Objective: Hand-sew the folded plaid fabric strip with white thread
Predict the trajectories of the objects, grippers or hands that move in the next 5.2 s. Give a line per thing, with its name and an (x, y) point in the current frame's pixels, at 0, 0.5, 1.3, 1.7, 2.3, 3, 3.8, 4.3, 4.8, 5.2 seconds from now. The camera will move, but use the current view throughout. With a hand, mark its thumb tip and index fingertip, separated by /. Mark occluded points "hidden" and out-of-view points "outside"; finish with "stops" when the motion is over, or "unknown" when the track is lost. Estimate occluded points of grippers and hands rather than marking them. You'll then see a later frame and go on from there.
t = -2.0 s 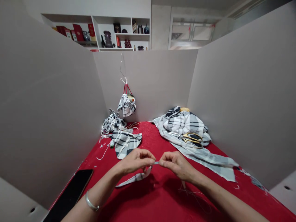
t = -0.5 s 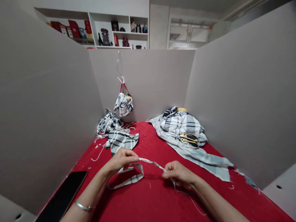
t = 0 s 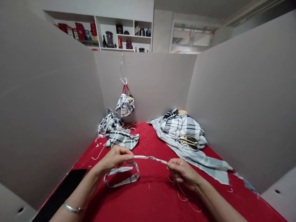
folded plaid fabric strip: (136, 165) (134, 165) (131, 173) (131, 173) (136, 177) (133, 175) (132, 172) (134, 171) stops
needle with white thread: (181, 193) (177, 188) (185, 190) (185, 190) (179, 198) (179, 200) (179, 198) (178, 194) (178, 192) (179, 189)
left hand: (134, 156)/(134, 160) (130, 154)/(128, 159) (135, 162)/(132, 164) (136, 159)/(132, 163) (138, 164)/(137, 166) (134, 163)/(133, 165) (132, 158)/(131, 161) (135, 157)/(133, 160) stops
right hand: (167, 163)/(169, 170) (174, 163)/(169, 160) (191, 170)/(181, 163) (189, 170)/(180, 163) (175, 162)/(171, 163) (164, 177)/(163, 177) (166, 167)/(168, 169) (167, 156)/(170, 165) (168, 158)/(170, 162) (169, 159)/(168, 157)

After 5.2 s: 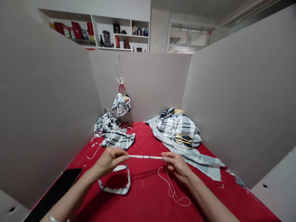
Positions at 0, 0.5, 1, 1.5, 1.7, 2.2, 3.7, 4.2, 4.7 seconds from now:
folded plaid fabric strip: (128, 169) (125, 170) (132, 179) (131, 183) (133, 187) (134, 155) (127, 176) (131, 171) (133, 175)
needle with white thread: (171, 187) (169, 187) (170, 188) (170, 192) (171, 191) (162, 182) (163, 189) (163, 188) (160, 186)
left hand: (129, 156)/(128, 159) (129, 157)/(127, 161) (132, 164)/(126, 171) (128, 175)/(129, 178) (129, 193)/(135, 191) (128, 156)/(133, 152) (120, 174)/(122, 174) (123, 168)/(124, 171) (127, 170)/(126, 174)
right hand: (162, 158)/(161, 156) (164, 154)/(165, 158) (170, 150)/(171, 154) (172, 150)/(173, 153) (171, 146)/(172, 150) (157, 166)/(160, 175) (163, 150)/(165, 155) (164, 151)/(167, 157) (162, 152)/(164, 157)

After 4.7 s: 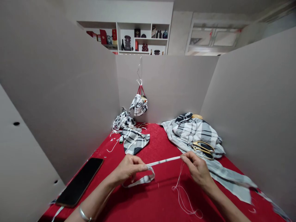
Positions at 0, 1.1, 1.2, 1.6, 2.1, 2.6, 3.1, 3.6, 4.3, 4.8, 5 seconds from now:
folded plaid fabric strip: (153, 173) (154, 172) (154, 172) (156, 175) (158, 173) (151, 164) (154, 170) (151, 166) (156, 170) stops
needle with white thread: (179, 189) (183, 184) (183, 184) (182, 181) (186, 182) (188, 183) (182, 189) (181, 186) (185, 184) stops
left hand: (147, 167)/(146, 170) (154, 162)/(152, 169) (155, 163)/(154, 166) (157, 166)/(157, 165) (163, 165)/(157, 162) (151, 159)/(153, 162) (146, 168)/(146, 159) unknown
right hand: (182, 156)/(183, 161) (191, 154)/(190, 157) (192, 155)/(191, 157) (190, 152)/(189, 155) (193, 153)/(192, 155) (197, 159)/(196, 161) (182, 153)/(182, 158) (180, 149)/(180, 154) (187, 151)/(187, 155) (188, 153)/(188, 157) (188, 154)/(188, 158)

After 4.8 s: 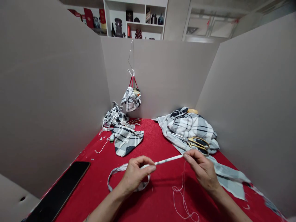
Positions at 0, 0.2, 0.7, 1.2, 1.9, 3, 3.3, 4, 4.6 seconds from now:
folded plaid fabric strip: (148, 178) (149, 178) (148, 177) (144, 185) (144, 184) (145, 181) stops
needle with white thread: (181, 191) (182, 192) (182, 189) (182, 193) (183, 196) (180, 195) (176, 194) (170, 195) (171, 195)
left hand: (156, 167)/(154, 166) (155, 166)/(153, 167) (155, 166)/(152, 171) (154, 174)/(150, 179) (150, 169)/(146, 177) (146, 165)/(150, 167) (154, 167)/(153, 168) (149, 164)/(148, 167) (150, 167)/(150, 169)
right hand: (186, 154)/(185, 158) (185, 155)/(184, 159) (186, 156)/(185, 160) (189, 161)/(188, 166) (187, 166)/(187, 172) (182, 158)/(181, 164) (180, 163)/(180, 170) (171, 166)/(172, 173) (172, 162)/(174, 170)

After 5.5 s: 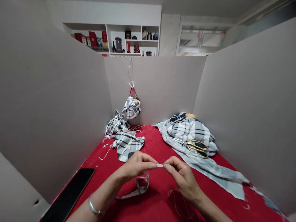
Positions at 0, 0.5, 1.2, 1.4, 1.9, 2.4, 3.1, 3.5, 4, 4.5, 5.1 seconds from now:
folded plaid fabric strip: (146, 179) (147, 177) (147, 181) (148, 180) (147, 180) (146, 180) (151, 188) (145, 185) (125, 168) stops
needle with white thread: (173, 194) (171, 190) (170, 190) (170, 191) (172, 193) (175, 193) (173, 192) (171, 188) (168, 188) (172, 184) (163, 183)
left hand: (158, 166)/(159, 168) (158, 163)/(156, 167) (161, 165)/(158, 170) (159, 162)/(155, 168) (153, 162)/(152, 163) (168, 159)/(168, 170) (162, 163)/(160, 166) (156, 155)/(156, 159) (153, 159)/(157, 159) (156, 156)/(156, 160) (154, 158)/(155, 161)
right hand: (165, 163)/(166, 170) (174, 157)/(169, 157) (164, 162)/(165, 168) (167, 162)/(167, 169) (166, 163)/(169, 169) (169, 161)/(169, 168) (167, 165)/(171, 171) (179, 160)/(172, 158) (162, 161)/(161, 163) (179, 161)/(175, 159) (160, 164)/(157, 166)

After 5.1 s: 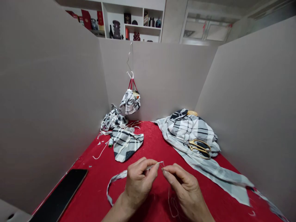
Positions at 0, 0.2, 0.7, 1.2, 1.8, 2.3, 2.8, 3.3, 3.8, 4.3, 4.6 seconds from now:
right hand: (165, 172)/(161, 174) (166, 176)/(160, 170) (166, 176)/(159, 171) (167, 177)/(160, 172) stops

